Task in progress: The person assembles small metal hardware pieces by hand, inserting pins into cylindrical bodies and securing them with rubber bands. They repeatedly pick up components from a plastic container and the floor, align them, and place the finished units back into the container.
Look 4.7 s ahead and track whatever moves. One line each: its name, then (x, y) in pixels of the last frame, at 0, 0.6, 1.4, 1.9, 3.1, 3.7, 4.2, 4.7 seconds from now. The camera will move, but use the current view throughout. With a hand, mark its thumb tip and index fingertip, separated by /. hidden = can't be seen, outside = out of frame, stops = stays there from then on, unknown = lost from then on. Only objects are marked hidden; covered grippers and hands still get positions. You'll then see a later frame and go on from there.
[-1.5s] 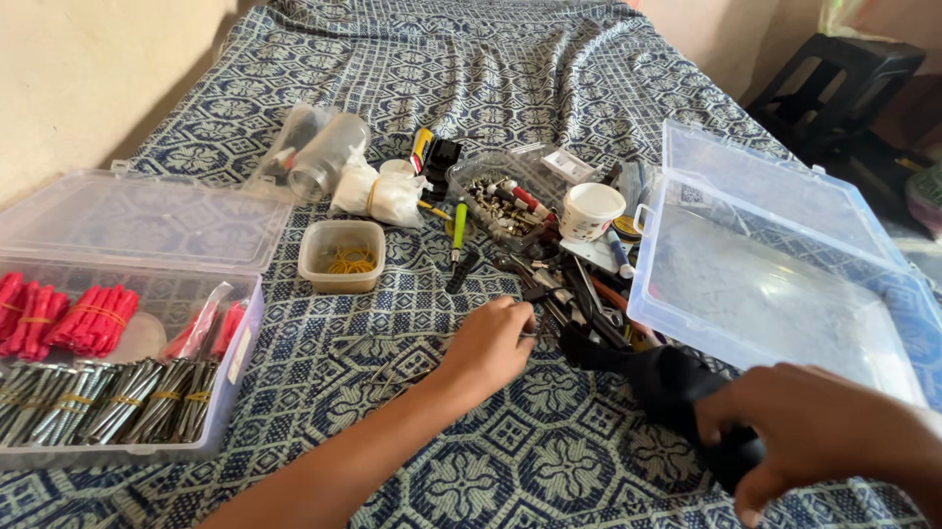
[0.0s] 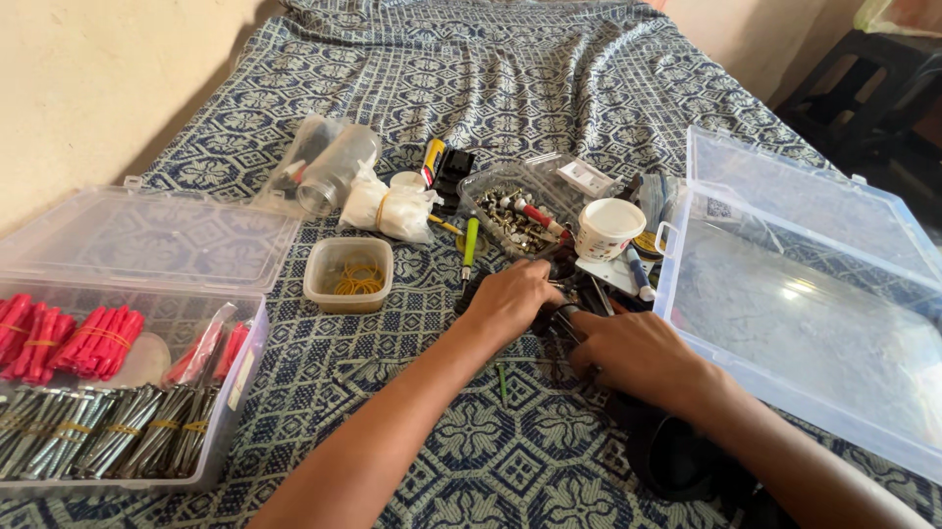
bundle of thin metal pins: (502, 384) (502, 384) (502, 384) (502, 384) (374, 349) (369, 344) stops
left hand: (539, 297)/(555, 301) (525, 285)/(527, 275) (513, 400)/(504, 395) (442, 369)/(445, 369) (310, 390)/(320, 362) (335, 356)/(326, 352) (342, 368)/(330, 368) (340, 362)/(336, 366)
right hand: (601, 374)/(583, 372) (561, 374)/(543, 361) (533, 363)/(505, 347) (549, 455)/(521, 439) (369, 359)/(360, 347) (373, 354)/(360, 327) (372, 355)/(357, 333) (371, 351)/(359, 324)

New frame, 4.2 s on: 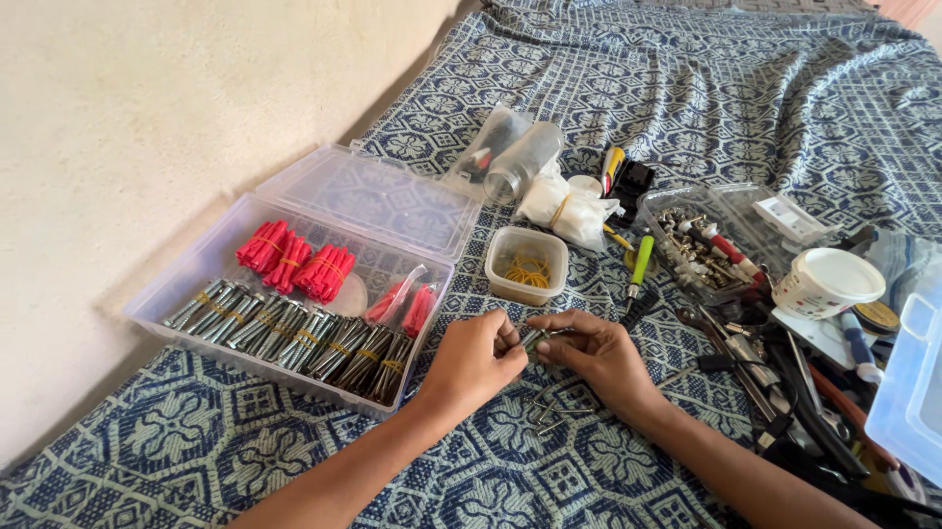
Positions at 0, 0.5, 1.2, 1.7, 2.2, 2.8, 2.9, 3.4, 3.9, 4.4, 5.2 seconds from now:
left hand: (522, 351)/(511, 349) (522, 345)/(516, 348) (521, 340)/(514, 340) (516, 330)/(512, 325) (513, 318)/(510, 307) (526, 343)/(525, 336) (526, 342)/(524, 335) (526, 347)/(527, 334) (523, 332)/(518, 323) (529, 344)/(520, 336) (525, 343)/(519, 333)
right hand: (546, 347)/(534, 323) (548, 343)/(537, 315) (553, 335)/(544, 322) (553, 334)/(549, 320) (561, 328)/(559, 316) (555, 338)/(545, 325) (554, 339)/(546, 323) (537, 360)/(532, 326) (550, 342)/(539, 329) (549, 343)/(537, 315) (562, 335)/(551, 321)

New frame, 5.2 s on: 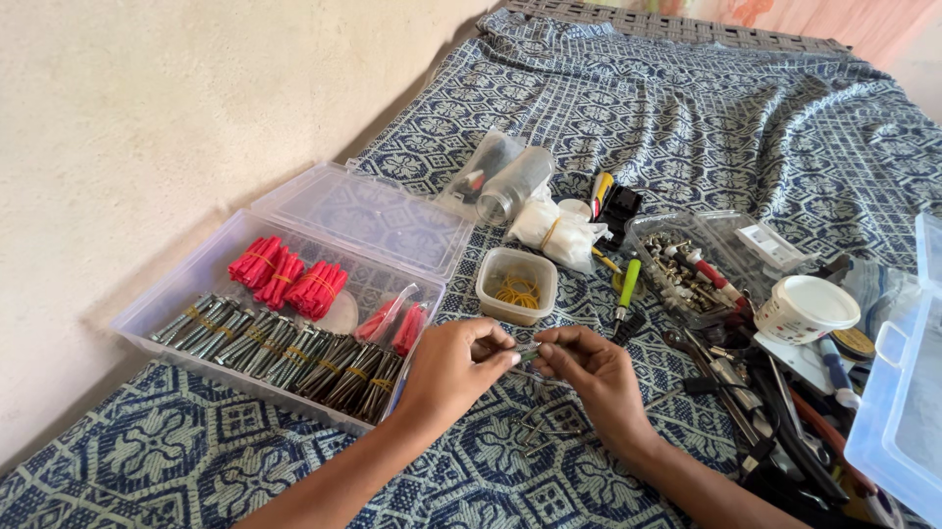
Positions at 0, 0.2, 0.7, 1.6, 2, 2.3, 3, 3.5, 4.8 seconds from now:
bundle of thin metal pins: (527, 348) (528, 344) (528, 351) (513, 360) (517, 355) (515, 354) (512, 348) (508, 353) (552, 371)
yellow rubber band: hidden hidden hidden hidden hidden hidden hidden (521, 270) (571, 357)
left hand: (515, 360)/(509, 350) (514, 367)/(512, 340) (525, 361)/(511, 330) (515, 368)/(514, 358) (516, 364)/(518, 352) (518, 360)/(518, 349) (512, 356)/(514, 343) (511, 361)/(513, 350) (542, 377)/(542, 363)
right hand: (552, 352)/(542, 338) (564, 343)/(556, 329) (557, 348)/(549, 339) (533, 365)/(527, 353) (534, 363)/(527, 352) (534, 361)/(527, 351) (519, 274)/(514, 264) (525, 274)/(536, 270) (570, 353)/(573, 347)

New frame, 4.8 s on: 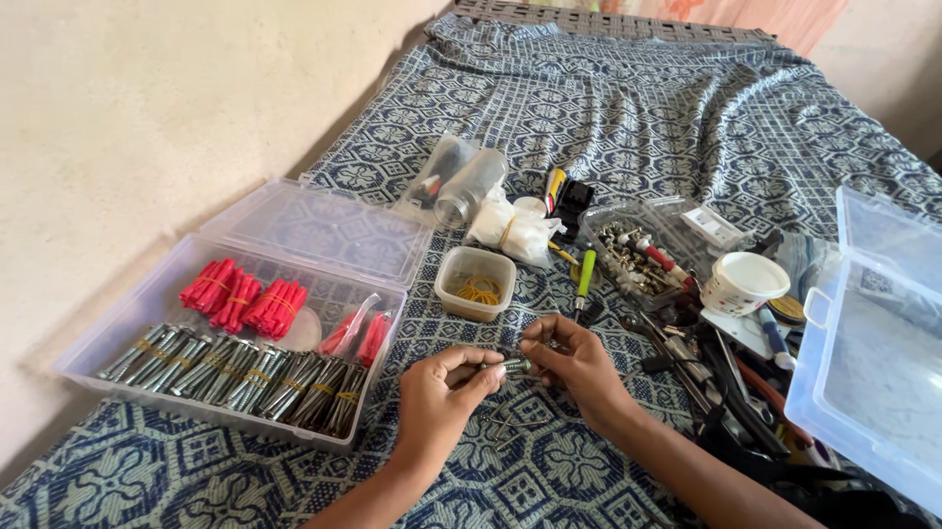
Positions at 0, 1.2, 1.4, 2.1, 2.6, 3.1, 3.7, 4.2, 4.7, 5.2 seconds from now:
bundle of thin metal pins: (508, 364) (502, 352) (488, 354) (513, 370) (518, 454) (528, 397) (488, 423) (506, 379) (471, 392) (488, 372)
yellow rubber band: (527, 350) (530, 348) (534, 338) (511, 358) (516, 431) hidden hidden hidden hidden (492, 370)
left hand: (498, 371)/(498, 357) (486, 359)/(488, 345) (483, 355)/(488, 343) (497, 375)/(503, 364) (507, 443)/(519, 439) (526, 422)/(514, 415) (463, 414)/(468, 410) (507, 411)/(492, 399) (464, 397)/(469, 393) (481, 381)/(474, 375)
right hand: (526, 346)/(529, 340) (521, 360)/(511, 327) (513, 378)/(512, 316) (512, 393)/(512, 363) (516, 427)/(512, 405) (518, 431)/(505, 404) (502, 454)/(490, 409) (487, 421)/(471, 388) (506, 421)/(479, 321) (503, 386)/(502, 325)

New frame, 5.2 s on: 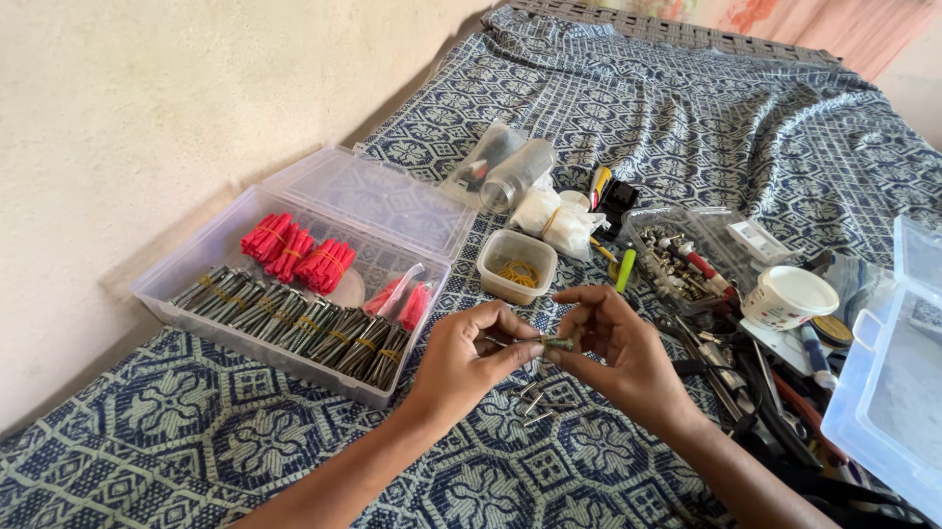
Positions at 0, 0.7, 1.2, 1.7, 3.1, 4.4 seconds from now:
bundle of thin metal pins: (542, 344) (548, 336) (541, 336) (543, 340) (558, 357) hidden
left hand: (534, 351)/(528, 345) (536, 353)/(522, 344) (532, 351)/(525, 343) (535, 351)/(526, 343) (531, 353)/(518, 350) (566, 400)/(570, 396)
right hand: (556, 358)/(559, 301) (555, 348)/(547, 333) (556, 355)/(559, 343) (575, 352)/(565, 350) (582, 381)/(585, 357) (570, 350)/(566, 359)

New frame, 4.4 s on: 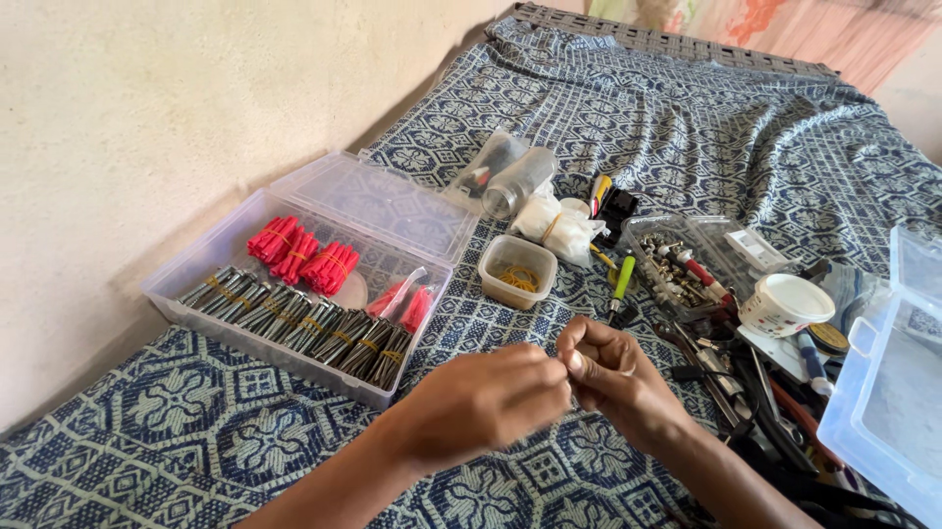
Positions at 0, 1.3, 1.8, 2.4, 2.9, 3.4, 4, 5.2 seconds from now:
bundle of thin metal pins: hidden (548, 355) (557, 358) (567, 386) (542, 353) (525, 354) (363, 271) (417, 240)
yellow rubber band: hidden (552, 355) (560, 357) (567, 386) (549, 351) hidden hidden hidden
left hand: (563, 403)/(566, 398) (533, 365)/(533, 355) (536, 373)/(538, 366) (551, 388)/(547, 381) (535, 370)/(529, 362) (508, 372)/(494, 352) (333, 212)/(319, 216) (377, 273)/(379, 268)
right hand: (568, 354)/(564, 363) (578, 349)/(575, 285) (564, 385)/(561, 305) (590, 339)/(567, 327) (551, 357)/(537, 353) (529, 365)/(517, 351) (374, 259)/(370, 253) (422, 231)/(418, 217)

